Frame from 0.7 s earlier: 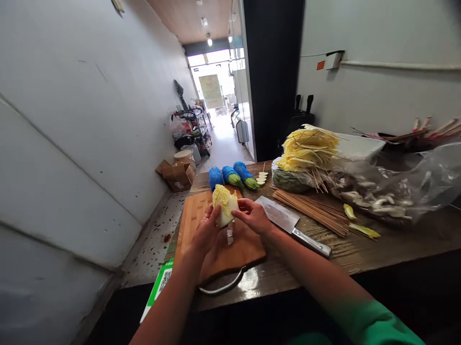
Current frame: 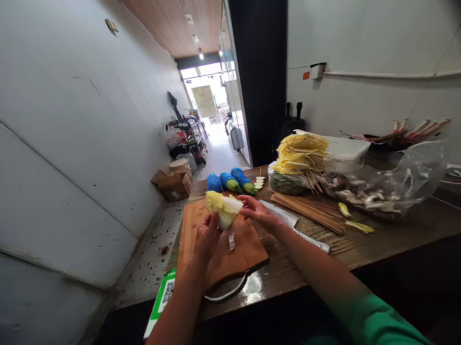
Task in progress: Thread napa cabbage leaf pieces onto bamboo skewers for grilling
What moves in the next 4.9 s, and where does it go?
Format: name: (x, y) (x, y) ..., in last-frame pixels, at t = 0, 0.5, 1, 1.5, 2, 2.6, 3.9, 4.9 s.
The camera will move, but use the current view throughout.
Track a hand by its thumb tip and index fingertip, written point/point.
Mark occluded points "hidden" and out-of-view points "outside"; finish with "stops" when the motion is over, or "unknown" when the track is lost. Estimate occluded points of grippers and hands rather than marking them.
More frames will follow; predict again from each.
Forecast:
napa cabbage head: (223, 207) (235, 208) (239, 214) (253, 198) (238, 207) (245, 211) (246, 204) (239, 201)
napa cabbage leaf: hidden hidden hidden hidden hidden hidden (216, 216) (215, 225)
left hand: (220, 215)/(224, 209) (231, 225)/(225, 207) (221, 224)/(215, 209) (222, 231)/(215, 218) (238, 230)/(225, 208) (240, 235)/(232, 214) (219, 225)/(212, 211) (250, 206)/(242, 196)
right hand: (240, 211)/(238, 200) (238, 214)/(237, 206) (238, 222)/(239, 214) (255, 196)/(250, 196) (239, 212)/(236, 205) (244, 214)/(236, 214) (246, 214)/(246, 198) (258, 199)/(262, 191)

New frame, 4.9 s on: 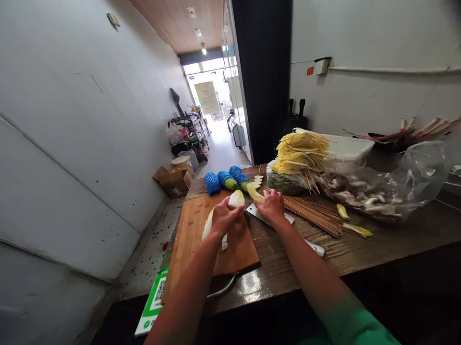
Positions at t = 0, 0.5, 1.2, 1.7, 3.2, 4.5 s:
napa cabbage head: (235, 200) (232, 207) (209, 209) (224, 206) (235, 215) (242, 209)
napa cabbage leaf: (254, 193) (264, 203) stops
napa cabbage leaf: hidden hidden (245, 204) (254, 207) stops
left hand: (244, 206)/(237, 195) (227, 219)/(225, 203) (200, 214)/(214, 205) (227, 217)/(220, 200) (227, 224)/(229, 212) (209, 231)/(208, 220)
right hand: (253, 199)/(258, 191) (236, 211)/(237, 201) (241, 211)/(244, 203) (227, 216)/(228, 203) (238, 207)/(231, 213) (238, 209)/(239, 201)

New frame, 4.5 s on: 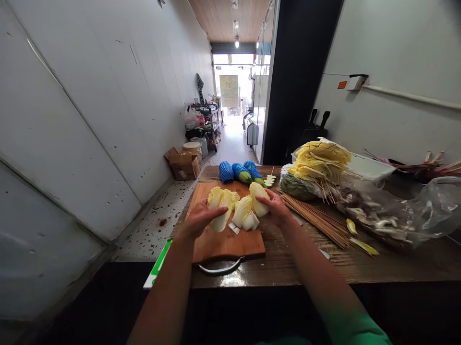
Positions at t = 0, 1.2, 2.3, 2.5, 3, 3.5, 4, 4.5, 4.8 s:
napa cabbage head: (259, 198) (234, 206) (241, 197) (235, 201) (238, 218) (236, 217) (253, 204) (246, 202) (244, 202)
napa cabbage leaf: (223, 211) (227, 237) (227, 237) (227, 237) (227, 237) hidden hidden hidden hidden
napa cabbage leaf: hidden hidden hidden hidden (228, 200) (225, 199) (230, 210) hidden hidden
left hand: (228, 210)/(226, 201) (233, 217)/(233, 201) (250, 209)/(243, 197) (243, 216)/(233, 201) (235, 214)/(230, 209) (222, 211)/(219, 193) (235, 226)/(230, 207) unknown
right hand: (256, 197)/(256, 190) (232, 224)/(236, 192) (248, 203)/(245, 196) (248, 204)/(248, 199) (252, 216)/(250, 204) (230, 228)/(243, 213) (256, 203)/(254, 205) (248, 215)/(242, 204) (246, 218)/(240, 206)

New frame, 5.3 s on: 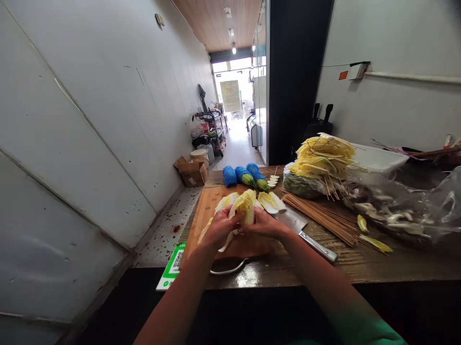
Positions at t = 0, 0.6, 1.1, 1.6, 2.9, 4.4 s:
napa cabbage head: (245, 208) (244, 205) (240, 206) (245, 204) (247, 205) (249, 193)
left hand: (246, 212)/(245, 205) (245, 213)/(240, 197) (241, 210)/(236, 195) unknown
right hand: (240, 229)/(239, 214) (245, 219)/(248, 213) (249, 213)/(248, 212) (246, 217)/(245, 210) (253, 218)/(247, 208) (259, 196)/(260, 196)

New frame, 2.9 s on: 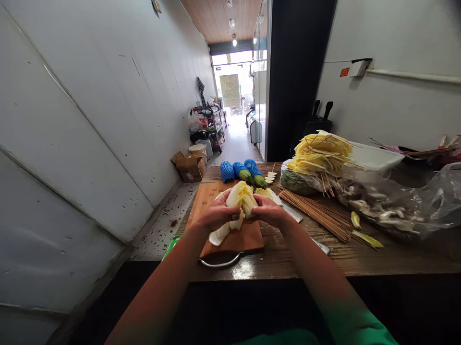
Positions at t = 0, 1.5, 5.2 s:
napa cabbage head: (243, 199) (245, 188) (265, 222)
left hand: (244, 211)/(245, 190) (246, 197)/(235, 184) (232, 198)/(225, 192)
right hand: (248, 213)/(243, 203) (256, 192)/(256, 192) unknown

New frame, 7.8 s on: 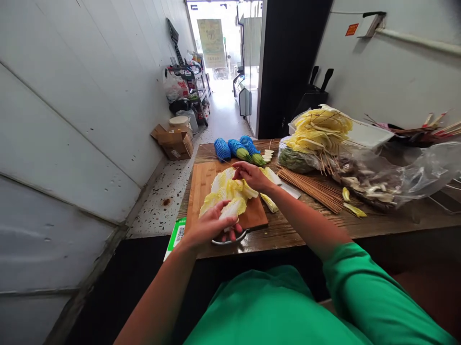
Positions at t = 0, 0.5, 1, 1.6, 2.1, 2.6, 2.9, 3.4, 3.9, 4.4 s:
bamboo skewer: (239, 171) (229, 215) (231, 220) (247, 232) (249, 233) (251, 234) (253, 234) (252, 235) (254, 245) (254, 244)
napa cabbage leaf: (233, 209) (226, 211) (244, 214) (232, 210) (234, 209) (236, 210) (239, 209) (244, 211) (252, 221) (252, 223)
left hand: (240, 219)/(236, 203) (220, 221)/(222, 217) (241, 222)/(243, 220) (225, 220)/(229, 214) (225, 219)/(229, 213) (229, 220)/(234, 216) (231, 219)/(237, 216) (238, 221)/(243, 220) (244, 232)/(251, 231) (246, 234)/(253, 233)
right hand: (237, 172)/(232, 167) (266, 235)/(254, 225) (245, 229)/(241, 221) (271, 251)/(255, 236) (277, 252)/(258, 239) (278, 254)/(259, 238) (277, 256)/(260, 238) (270, 256)/(257, 239) (263, 258)/(251, 258) (261, 254)/(261, 269)

